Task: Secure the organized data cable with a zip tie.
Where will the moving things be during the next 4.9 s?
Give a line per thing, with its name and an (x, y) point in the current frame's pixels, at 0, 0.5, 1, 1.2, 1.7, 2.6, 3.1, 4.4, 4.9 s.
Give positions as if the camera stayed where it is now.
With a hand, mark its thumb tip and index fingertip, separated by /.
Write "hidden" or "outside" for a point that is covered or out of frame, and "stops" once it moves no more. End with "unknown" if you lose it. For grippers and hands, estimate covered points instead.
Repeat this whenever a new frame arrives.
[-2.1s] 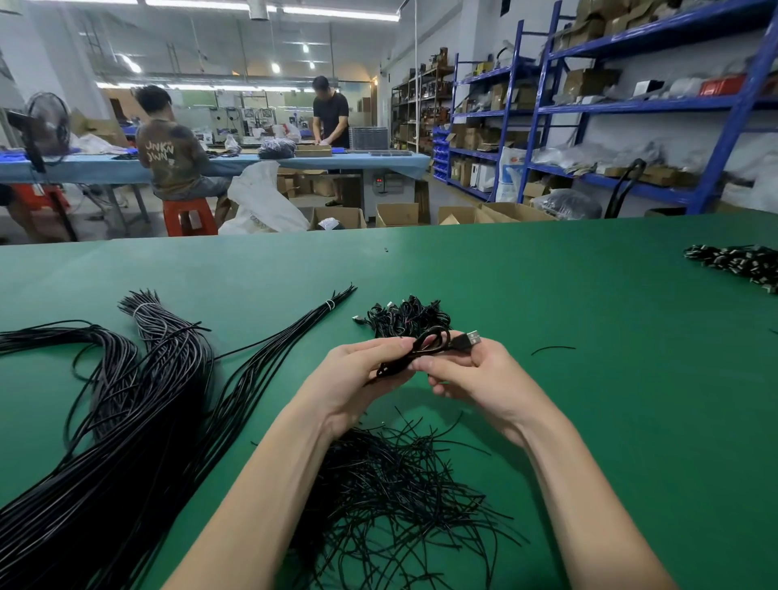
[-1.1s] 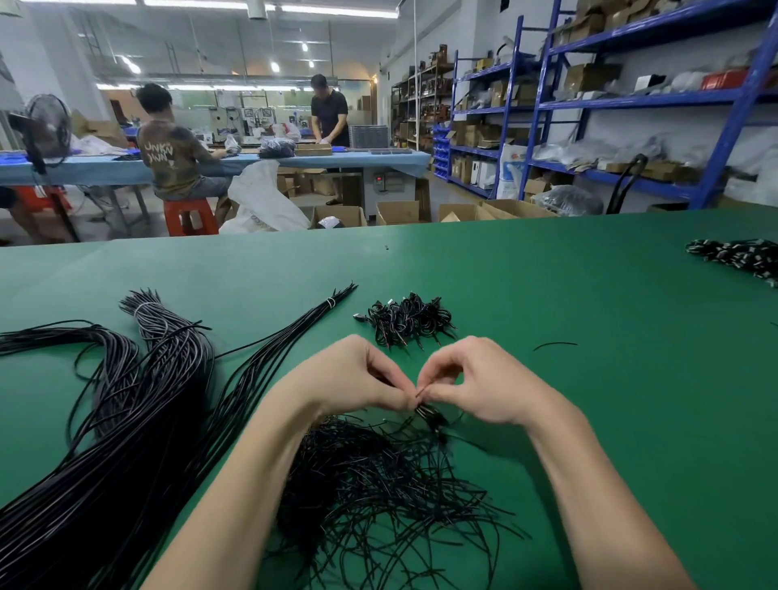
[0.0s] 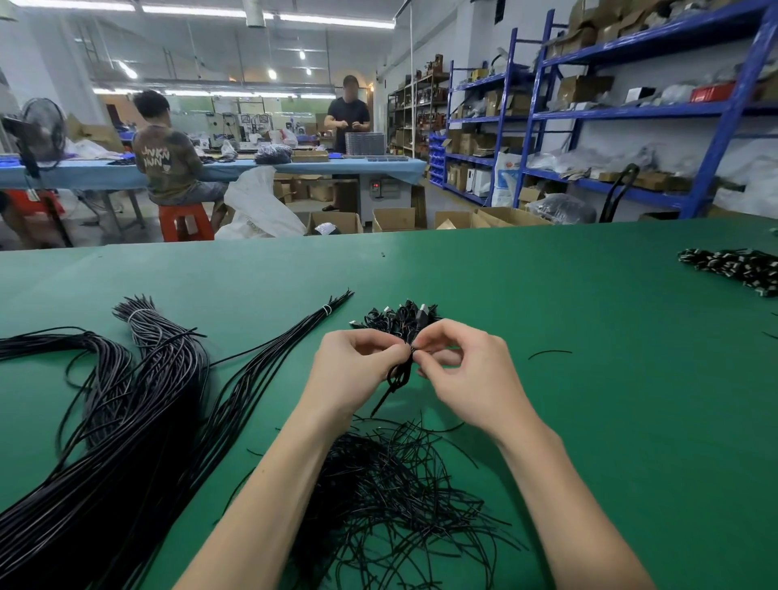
black USB data cable: (405, 355) (406, 344) (406, 346) (410, 343) (409, 341) (435, 356) (399, 351) (379, 339) (389, 350)
thin black cable tie: (412, 349) (406, 336) (406, 339) (410, 336) (405, 335) (402, 342) (401, 346) (389, 340) (394, 346)
left hand: (410, 349)/(415, 348) (404, 341)/(408, 334) (404, 345)/(414, 345) (406, 343)/(412, 340) (402, 339)/(408, 336) (415, 350)/(424, 336) (402, 356)/(410, 345) (382, 339)/(393, 336) (391, 350)/(405, 344)
right hand: (417, 355)/(415, 352) (415, 341)/(407, 339) (415, 338)/(411, 335) (419, 337)/(414, 339) (405, 331)/(411, 337) (427, 352)/(419, 349) (406, 344)/(410, 345) (403, 335)/(396, 323) (397, 345)/(402, 351)

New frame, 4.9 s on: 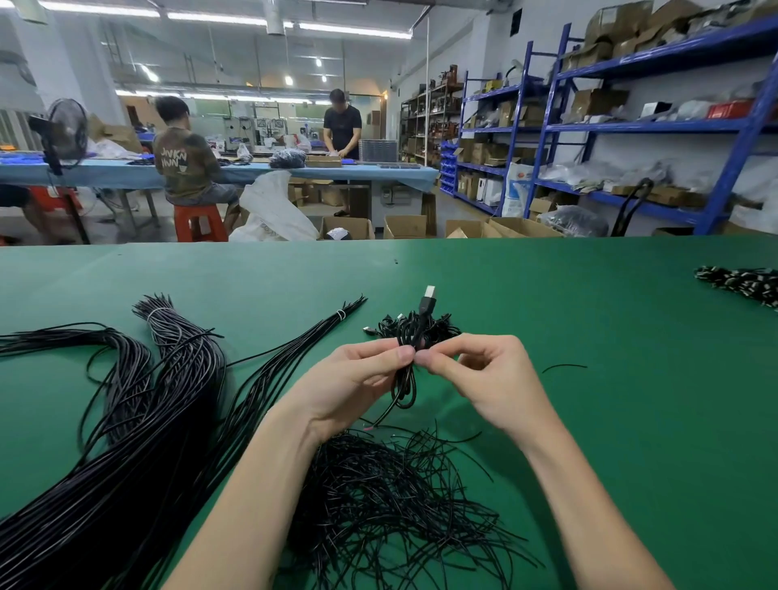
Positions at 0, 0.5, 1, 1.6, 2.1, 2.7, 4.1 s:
black USB data cable: (410, 358) (408, 349) (412, 359) (409, 350) (415, 345) stops
left hand: (411, 358)/(425, 353) (412, 348)/(416, 346) (420, 355)/(422, 350) (418, 349)/(430, 348) (419, 345)/(420, 346) (422, 346)/(418, 345) (415, 344)/(417, 341)
right hand: (419, 353)/(423, 360) (414, 362)/(414, 349) (417, 367)/(415, 376) (420, 368)/(421, 356) (422, 347)/(424, 348) (420, 353)/(419, 358) (423, 344)/(420, 353)

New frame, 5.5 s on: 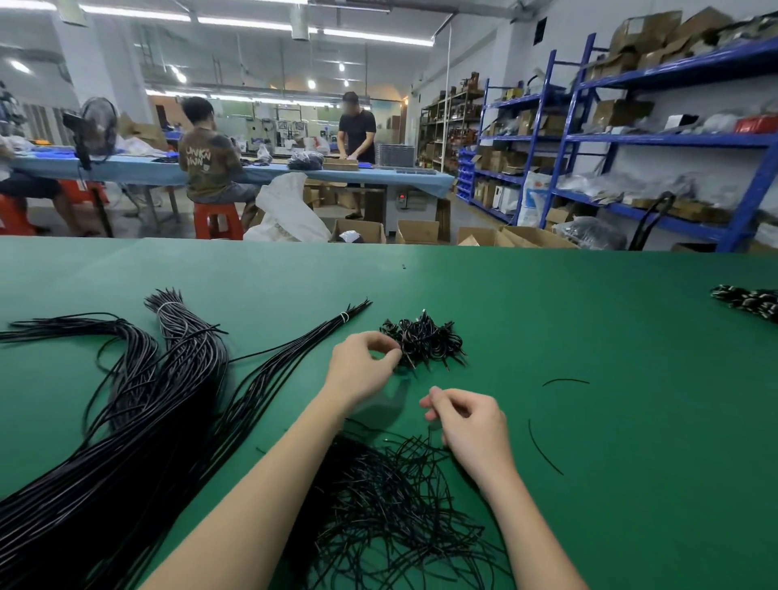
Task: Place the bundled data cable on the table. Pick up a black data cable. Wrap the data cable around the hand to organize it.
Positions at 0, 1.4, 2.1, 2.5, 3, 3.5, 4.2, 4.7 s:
black USB data cable: hidden (254, 392) (320, 388) (336, 387) (407, 347) (402, 364) (368, 395) (349, 401)
left hand: (397, 349)/(402, 350) (288, 397)/(291, 395) (356, 338)/(363, 362) (371, 355)/(383, 371) (350, 324)/(366, 328) (378, 322)/(403, 319) (356, 312)/(408, 318) (358, 304)/(422, 363)
right hand: (431, 383)/(417, 394) (408, 391)/(394, 393) (360, 364)/(347, 343) (415, 350)/(433, 322) (388, 351)/(374, 345) (396, 360)/(379, 360) (367, 405)/(351, 410) (363, 424)/(384, 433)

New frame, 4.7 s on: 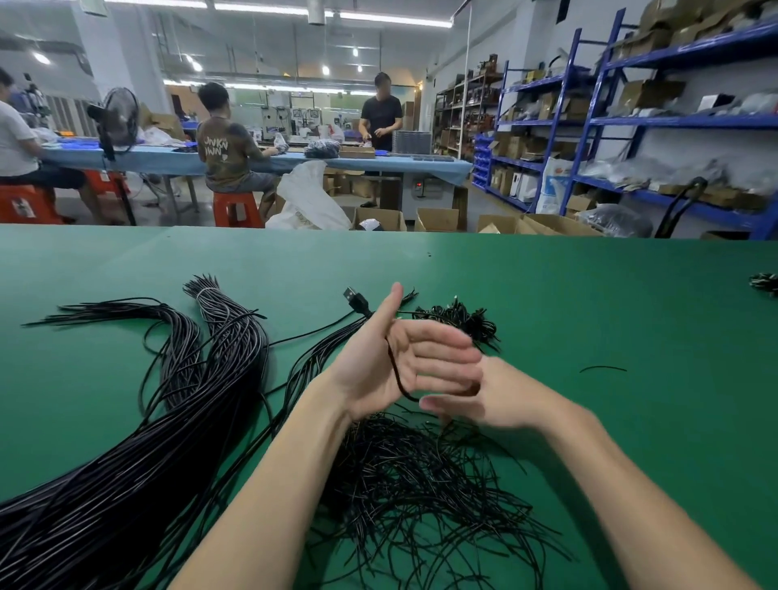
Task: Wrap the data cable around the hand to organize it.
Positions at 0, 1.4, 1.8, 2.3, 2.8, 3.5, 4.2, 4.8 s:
black USB data cable: (400, 382) (411, 374) (405, 364) (389, 358) (384, 344) (400, 340) (406, 359) (411, 349)
left hand: (408, 288)/(476, 346) (435, 308)/(486, 383) (418, 309)/(461, 366) (383, 304)/(434, 332) (372, 278)/(446, 305) (411, 292)/(441, 291) (425, 319)/(456, 339) (436, 312)/(449, 315)
right hand: (415, 404)/(430, 415) (448, 356)/(464, 362) (434, 330)/(449, 326) (415, 315)/(425, 328) (423, 372)/(463, 406) (421, 347)/(415, 365) (416, 296)/(407, 307) (429, 336)/(430, 332)

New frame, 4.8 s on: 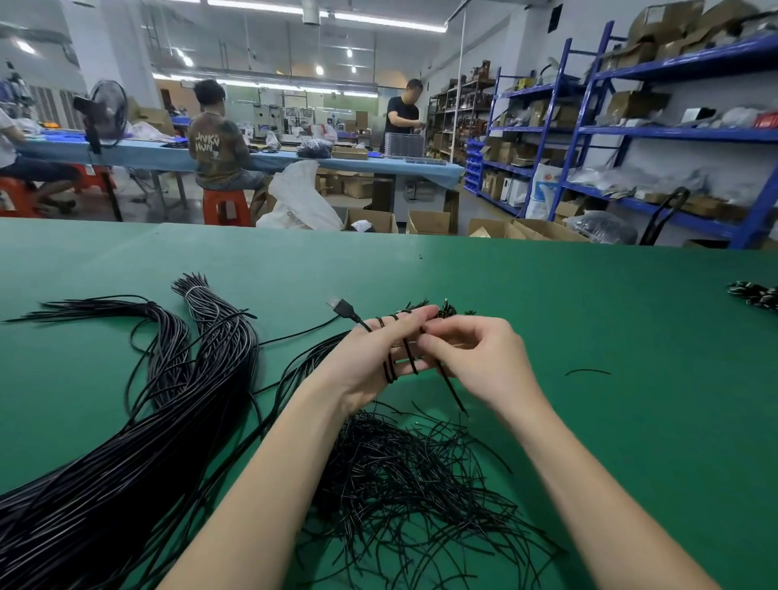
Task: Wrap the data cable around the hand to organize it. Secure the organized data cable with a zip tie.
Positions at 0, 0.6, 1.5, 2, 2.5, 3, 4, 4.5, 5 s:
black USB data cable: (402, 350) (401, 345) (421, 371) (425, 368) (426, 355) (422, 360) (442, 361) (432, 362) (434, 366)
left hand: (427, 314)/(440, 317) (426, 322)/(441, 314) (463, 374)/(486, 375) (461, 363)/(481, 372) (446, 345)/(454, 364) (450, 348)/(462, 354) (452, 334)/(466, 351) (451, 350)/(459, 363) (456, 360)/(466, 367)
right hand: (420, 337)/(421, 333) (415, 369)/(424, 367) (390, 338)/(390, 336) (411, 329)/(430, 347) (414, 314)/(432, 329) (413, 317)/(435, 338) (430, 315)/(436, 328) (423, 319)/(428, 338) (428, 324)/(446, 350)

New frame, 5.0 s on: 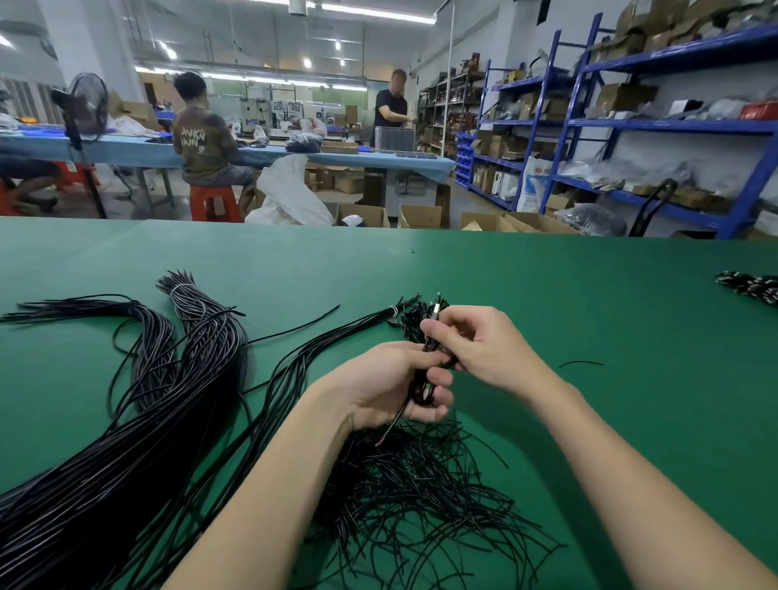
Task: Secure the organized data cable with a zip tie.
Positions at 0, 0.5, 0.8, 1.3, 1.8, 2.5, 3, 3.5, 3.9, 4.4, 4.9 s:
black USB data cable: (428, 361) (427, 360) (428, 356) (428, 358) (426, 348) (429, 353) (428, 353) (433, 351) (442, 356) (426, 350) (403, 338)
left hand: (450, 355)/(460, 362) (447, 351)/(462, 361) (448, 344)/(461, 357) (447, 353)/(460, 359) (440, 341)/(447, 354) (442, 357)/(474, 355) (436, 352)/(465, 354) (435, 350)/(426, 352) (453, 357)/(455, 358) (437, 356)/(433, 350) (416, 340)/(415, 338)
right hand: (421, 319)/(440, 345) (435, 339)/(429, 332) (447, 323)/(440, 324) (427, 319)/(435, 332) (444, 329)/(441, 327) (422, 323)/(434, 342) (431, 329)/(435, 356) (431, 333)/(435, 331) (443, 332)/(448, 331) (440, 332)/(442, 329) (437, 429)/(434, 421)

